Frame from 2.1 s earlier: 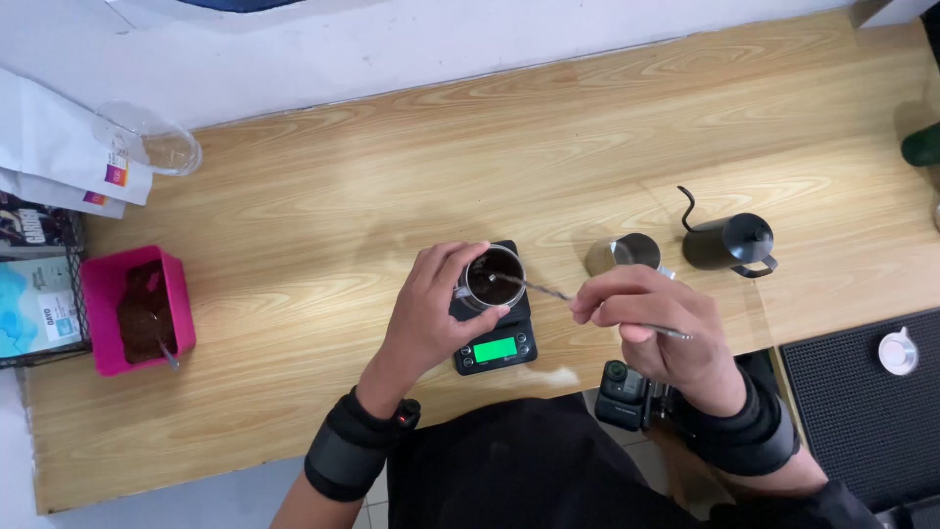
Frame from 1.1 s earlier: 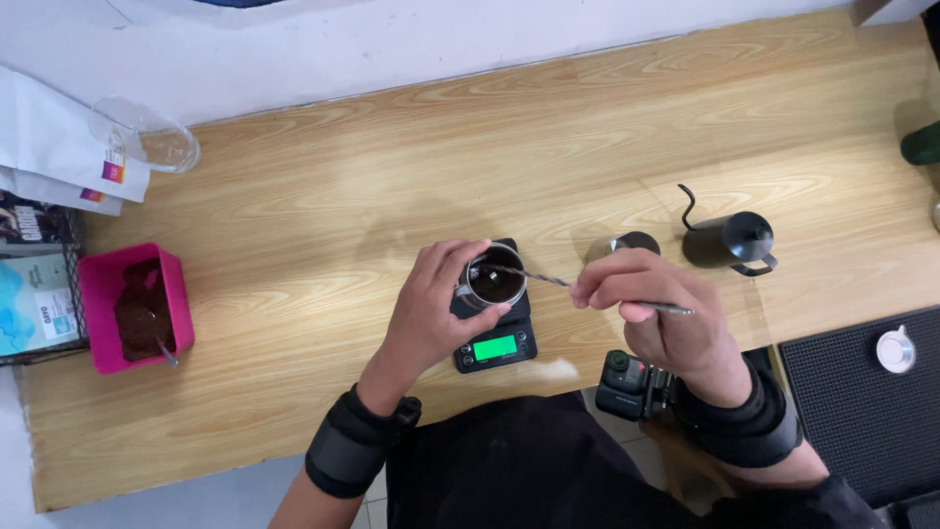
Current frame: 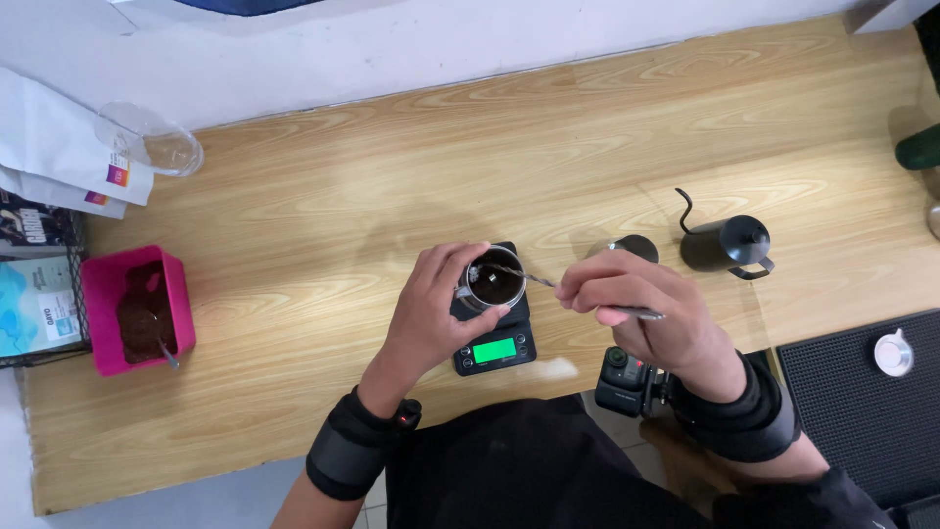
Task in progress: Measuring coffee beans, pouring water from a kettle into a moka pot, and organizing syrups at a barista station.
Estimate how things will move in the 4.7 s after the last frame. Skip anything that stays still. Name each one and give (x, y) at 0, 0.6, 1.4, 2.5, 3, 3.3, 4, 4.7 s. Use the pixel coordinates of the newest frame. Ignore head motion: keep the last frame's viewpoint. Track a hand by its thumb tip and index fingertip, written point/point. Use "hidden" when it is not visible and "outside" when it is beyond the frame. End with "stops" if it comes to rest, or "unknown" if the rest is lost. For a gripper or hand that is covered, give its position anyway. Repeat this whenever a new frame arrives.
twisted metal bar spoon: (564, 288) (564, 293) (560, 285) (574, 280) (584, 285) (588, 290) (570, 297) (601, 278)
right hand: (590, 317)/(582, 297) (587, 308)/(579, 297) (562, 301)/(570, 286) (580, 293)/(593, 269) (602, 303)/(605, 278) (603, 298)/(608, 276) (574, 313)/(577, 291) (653, 287)/(635, 261)

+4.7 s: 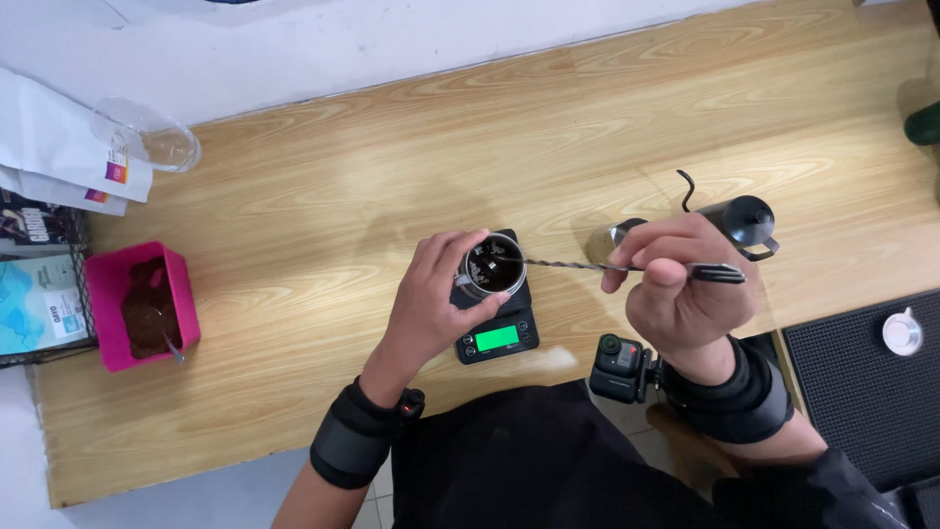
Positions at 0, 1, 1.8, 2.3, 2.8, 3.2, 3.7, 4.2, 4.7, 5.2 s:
twisted metal bar spoon: (605, 266) (582, 277) (574, 274) (593, 254) (593, 250) (582, 271) (581, 267) (580, 268) (565, 279) (570, 268)
right hand: (659, 276)/(641, 250) (595, 270)/(592, 259) (568, 291)/(577, 269) (622, 233)/(616, 235) (613, 243)/(612, 239) (571, 286)/(589, 263) (575, 290)/(590, 266) (570, 288)/(587, 265) (557, 308)/(570, 277) (561, 297)/(576, 269)

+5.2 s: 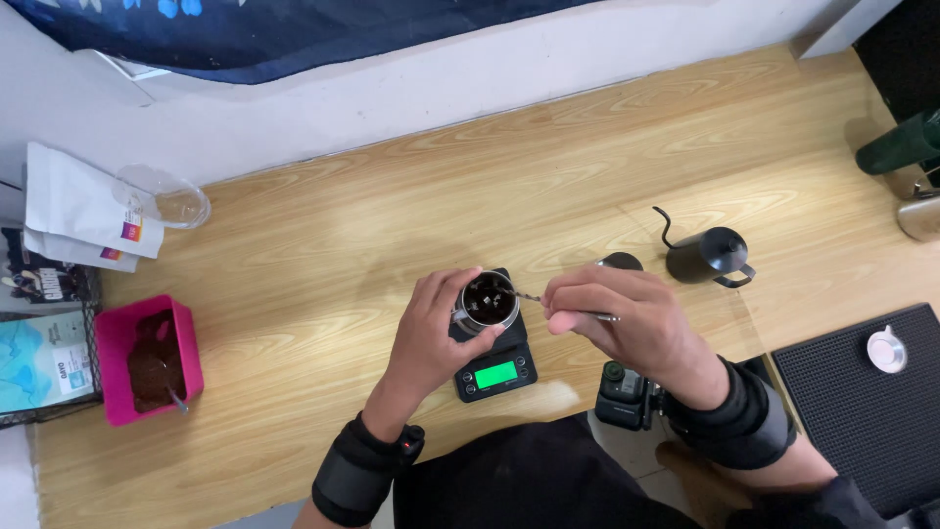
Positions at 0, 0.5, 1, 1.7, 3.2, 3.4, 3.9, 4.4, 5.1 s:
twisted metal bar spoon: (551, 301) (595, 279) (618, 266) (618, 274) (727, 249) (693, 257) (781, 239) outside outside
left hand: (500, 329)/(478, 270) (502, 327)/(479, 269) (501, 328)/(478, 270) (500, 327)/(477, 270) (555, 321)/(529, 289) (576, 297)/(554, 263) (620, 289)/(602, 252) (772, 227)/(767, 225) outside
right hand: (544, 328)/(556, 301) (653, 274)/(637, 267) (704, 247)/(677, 247) (697, 261)/(677, 259) (816, 234)/(783, 239) (732, 245)/(713, 247) (852, 222)/(820, 227) outside outside

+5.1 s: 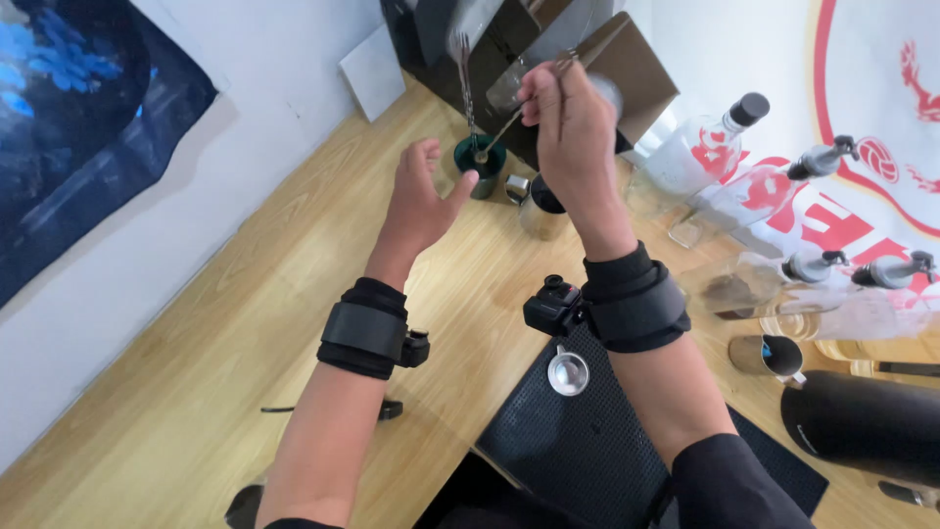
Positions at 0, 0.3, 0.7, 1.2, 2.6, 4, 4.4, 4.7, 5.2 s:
twisted metal bar spoon: (523, 109) (479, 96) (459, 105) (457, 107) hidden hidden hidden hidden hidden
black gooseneck kettle: (380, 408) (380, 408) (380, 408) hidden (372, 401) outside outside outside outside
left hand: (470, 174)/(437, 142) (496, 198)/(458, 143) (499, 193)/(458, 141) (494, 205)/(447, 149) outside outside outside outside outside
right hand: (547, 69)/(534, 78) (476, 66)/(479, 78) (444, 75)/(458, 76) (450, 67)/(464, 55) (395, 390)/(409, 399) (219, 527)/outside outside outside outside

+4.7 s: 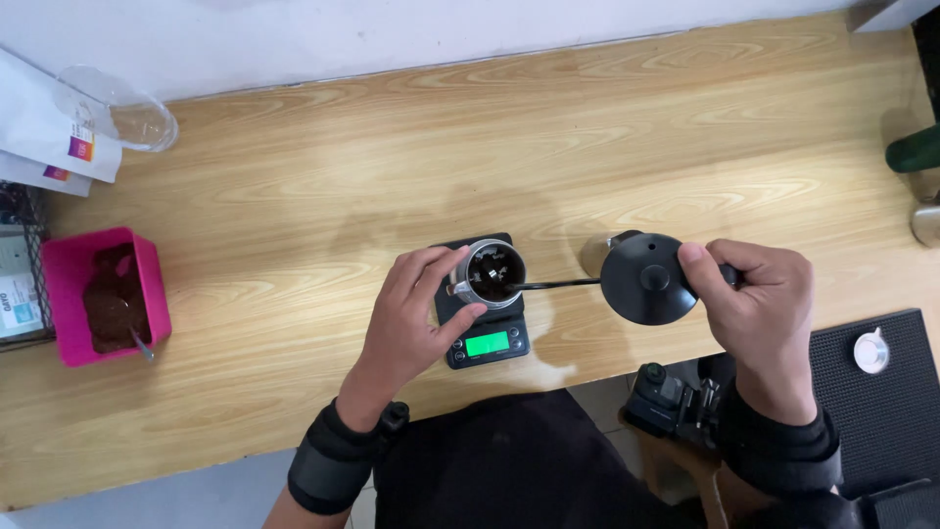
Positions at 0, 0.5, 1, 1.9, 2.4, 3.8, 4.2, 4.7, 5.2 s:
black gooseneck kettle: (648, 279) (634, 283) (629, 256) (626, 267) (649, 273) (654, 267) (644, 272) (640, 275) (659, 260)
right hand: (687, 249)/(694, 289) (670, 251)/(685, 288) (666, 227)/(681, 278) (662, 239)/(677, 283) (687, 243)/(703, 291) (696, 235)/(702, 284) (685, 240)/(696, 288) (678, 243)/(693, 289) (696, 230)/(712, 278)

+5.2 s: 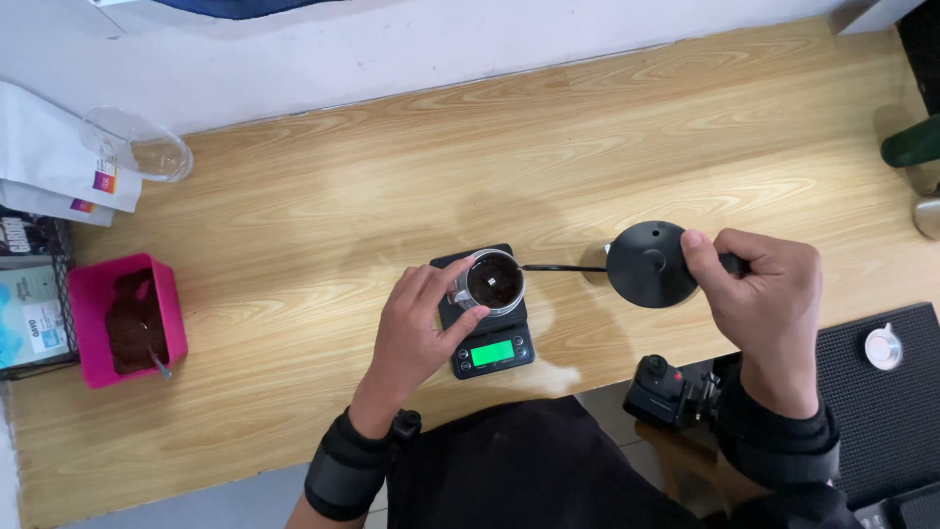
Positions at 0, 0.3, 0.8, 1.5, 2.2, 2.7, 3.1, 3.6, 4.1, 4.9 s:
black gooseneck kettle: (652, 264) (647, 284) (659, 281) (666, 283) (653, 287) (643, 256) (633, 279) (645, 264) (672, 250) (709, 241)
left hand: (488, 309)/(469, 258) (488, 307)/(470, 256) (488, 306)/(471, 255) (489, 305)/(470, 253) (489, 309)/(470, 255) (487, 308)/(470, 255) (488, 304)/(469, 252) (487, 309)/(468, 258) (482, 309)/(448, 247) (388, 286)/(379, 295)
right hand: (689, 232)/(708, 279) (685, 252)/(707, 298) (699, 251)/(719, 298) (706, 252)/(721, 294) (692, 253)/(712, 297) (681, 223)/(693, 268) (666, 246)/(679, 283) (680, 232)/(694, 272) (770, 225)/(734, 267) (800, 226)/(750, 258)

